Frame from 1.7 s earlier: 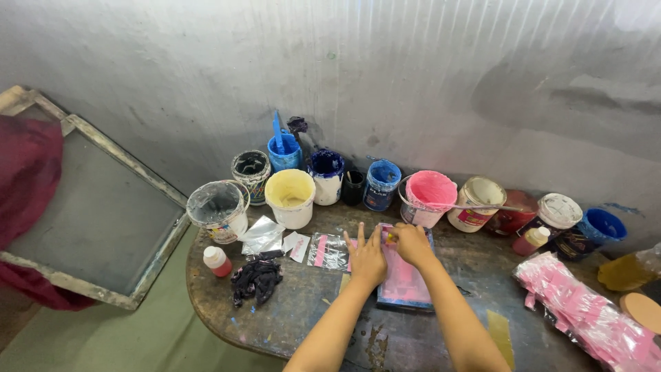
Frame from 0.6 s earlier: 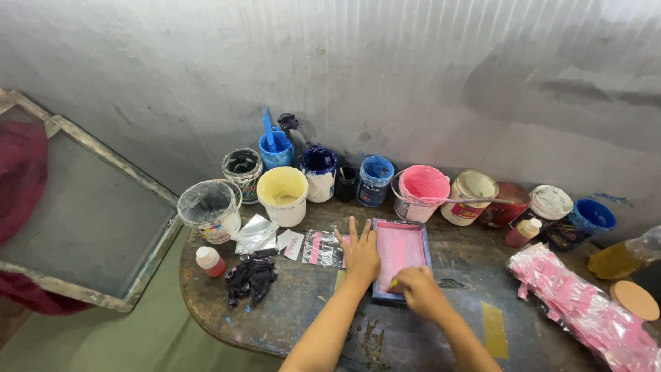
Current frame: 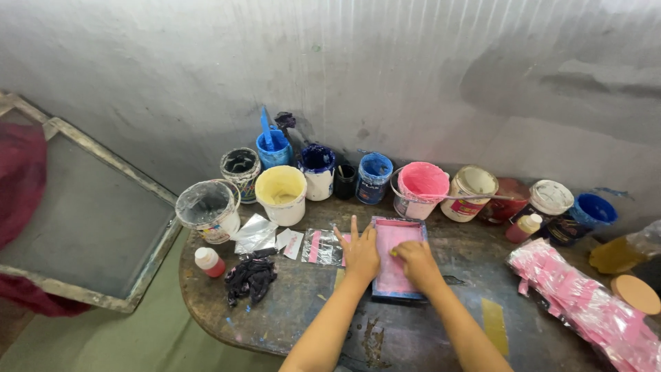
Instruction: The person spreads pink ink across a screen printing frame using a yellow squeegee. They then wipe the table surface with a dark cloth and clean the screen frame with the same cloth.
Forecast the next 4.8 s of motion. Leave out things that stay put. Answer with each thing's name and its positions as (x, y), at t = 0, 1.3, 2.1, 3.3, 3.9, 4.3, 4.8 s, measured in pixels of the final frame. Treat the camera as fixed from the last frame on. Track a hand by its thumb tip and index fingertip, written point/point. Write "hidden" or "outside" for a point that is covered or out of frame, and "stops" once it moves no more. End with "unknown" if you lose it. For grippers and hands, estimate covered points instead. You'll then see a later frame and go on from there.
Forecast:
yellow squeegee: (396, 252) (408, 261) (408, 230) (403, 251) (400, 286) (408, 231) (405, 286)
left hand: (371, 243)/(375, 236) (387, 299)/(377, 270) (391, 302)/(375, 277) (391, 301)/(375, 262) (391, 300)/(374, 268) (389, 300)/(374, 282) (391, 298)/(376, 281)
right hand: (404, 257)/(392, 252) (413, 266)/(405, 262) (406, 232)/(405, 228) (405, 254)/(397, 248) (404, 289)/(395, 285) (409, 234)/(406, 231) (417, 290)/(404, 288)

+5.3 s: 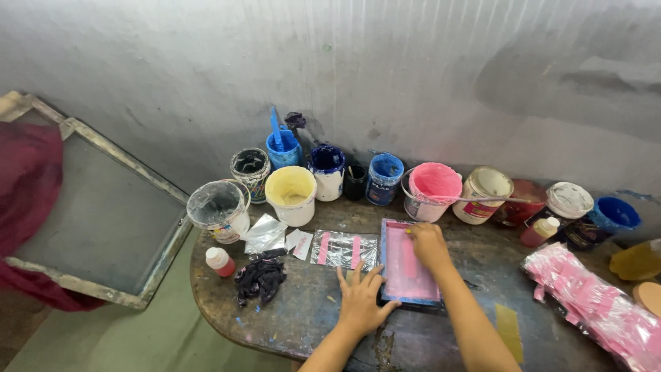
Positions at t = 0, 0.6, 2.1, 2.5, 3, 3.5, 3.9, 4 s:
yellow squeegee: (410, 231) (407, 270) (394, 274) (409, 255) (398, 228) (399, 277) (402, 259) (398, 234)
left hand: (399, 304)/(385, 284) (400, 302)/(386, 282) (400, 301)/(380, 266) (398, 298)/(384, 273) (385, 250)/(386, 235) stops
right hand: (411, 234)/(406, 231) (419, 278)/(401, 275) (405, 286)/(391, 275) (412, 256)/(403, 257) (402, 230)/(395, 228) (408, 284)/(397, 278) (408, 264)/(400, 265) (402, 237)/(396, 237)

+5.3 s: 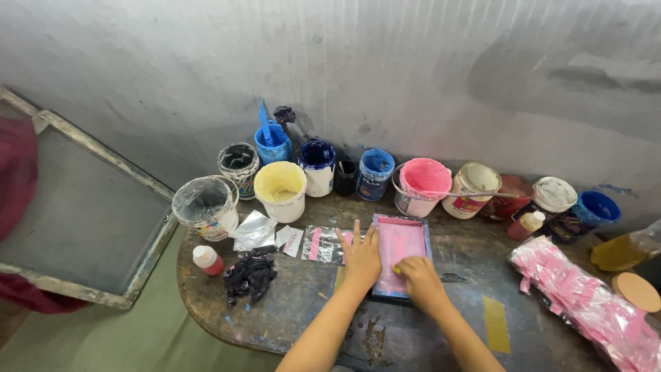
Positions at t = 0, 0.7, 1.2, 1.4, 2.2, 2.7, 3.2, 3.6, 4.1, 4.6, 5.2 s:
yellow squeegee: (399, 270) (391, 235) (406, 263) (414, 224) (418, 236) (414, 259) (407, 279) (406, 241) (402, 281) (411, 240) (406, 232)
right hand: (401, 275)/(396, 271) (397, 242)/(387, 237) (417, 267)/(402, 272) (417, 228)/(410, 226) (421, 240)/(415, 238) (421, 262)/(412, 261) (408, 284)/(407, 285) (402, 243)/(401, 241) (405, 284)/(399, 280) (414, 241)/(407, 239) (408, 235)/(404, 235)

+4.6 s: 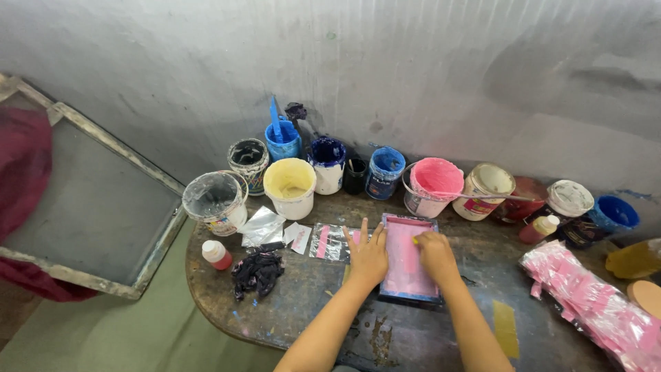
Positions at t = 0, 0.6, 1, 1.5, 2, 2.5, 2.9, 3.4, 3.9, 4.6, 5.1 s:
yellow squeegee: (417, 241) (413, 233) (403, 272) (420, 235) (415, 276) (418, 274) (412, 284) (415, 288) (415, 288) (418, 289) (421, 290)
left hand: (382, 248)/(385, 231) (383, 248)/(385, 230) (383, 248)/(385, 231) (381, 248)/(385, 230) (381, 246)/(384, 227) (382, 246)/(384, 235) (333, 244)/(337, 234) (308, 249)/(314, 238) stops
right hand: (421, 242)/(413, 240) (415, 236)/(411, 236) (411, 271)/(400, 271) (422, 238)/(417, 238) (423, 281)/(413, 276) (423, 276)/(411, 273) (410, 292)/(410, 282) (441, 259)/(442, 249) stops

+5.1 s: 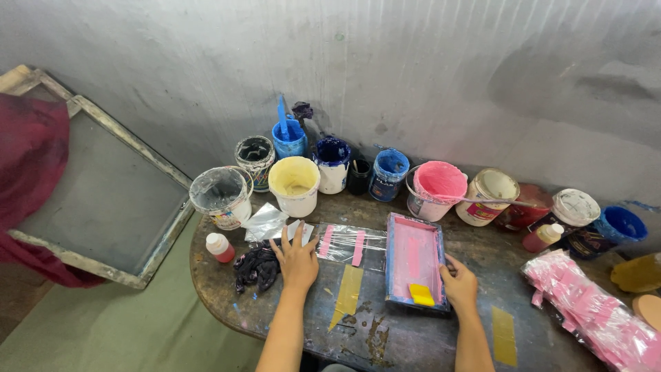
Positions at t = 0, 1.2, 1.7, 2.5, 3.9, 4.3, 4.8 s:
yellow squeegee: (421, 295) (466, 321) (460, 328) (367, 321) (321, 312) (319, 305) (319, 305)
small blue screen printing frame with pink mesh: (417, 262) (466, 286) (462, 293) (361, 285) (324, 279) (353, 276) (353, 276)
clear plastic strip with pink stripes: (364, 248) (364, 248) (377, 256) (398, 261) (419, 260) (429, 263) (446, 273)
left hand: (311, 252)/(319, 241) (309, 247)/(317, 237) (345, 254)/(348, 250) (324, 280)/(321, 261) (295, 273)/(293, 256) (345, 243)/(353, 232) (389, 223)/(389, 226)
right hand: (441, 265)/(446, 254) (496, 298)/(503, 290) (493, 303)/(501, 294) (392, 285)/(395, 269) (480, 274)/(475, 268) (489, 275)/(485, 265) (497, 289)/(496, 280)

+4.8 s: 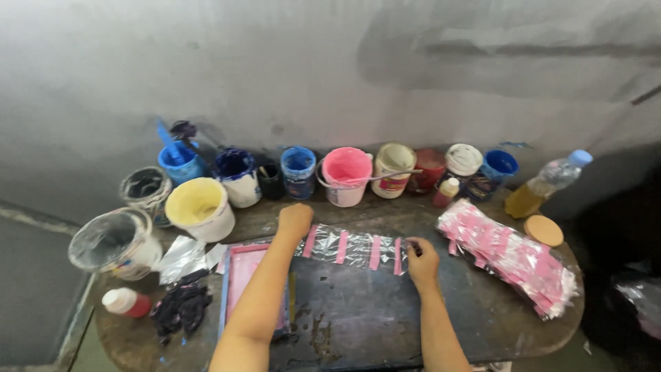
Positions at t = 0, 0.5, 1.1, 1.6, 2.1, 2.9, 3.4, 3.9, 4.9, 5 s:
clear plastic strip with pink stripes: (356, 249) (476, 247) (503, 243) (513, 242) (521, 240) (477, 271) stops
dark crumpled cloth: (181, 309) (181, 309) (181, 309) (181, 309) (181, 309) (181, 309) (181, 309) (239, 269) (361, 230) (359, 226)
left hand: (303, 217)/(304, 220) (409, 212)/(405, 211) (427, 216)/(434, 211) (436, 226)/(431, 223) (440, 206)/(445, 205) (398, 223)/(402, 215) (316, 239)/(317, 228) (241, 284)/(216, 264) (205, 276)/(207, 273) (205, 275)/(204, 274)
right hand: (410, 246)/(407, 238) (532, 269)/(543, 258) (563, 253)/(566, 245) (573, 258)/(577, 248) (565, 268)/(577, 258) (551, 276)/(560, 264) (343, 270)/(334, 257) (257, 287)/(235, 260) (365, 235)/(368, 215) (360, 228)/(368, 209)

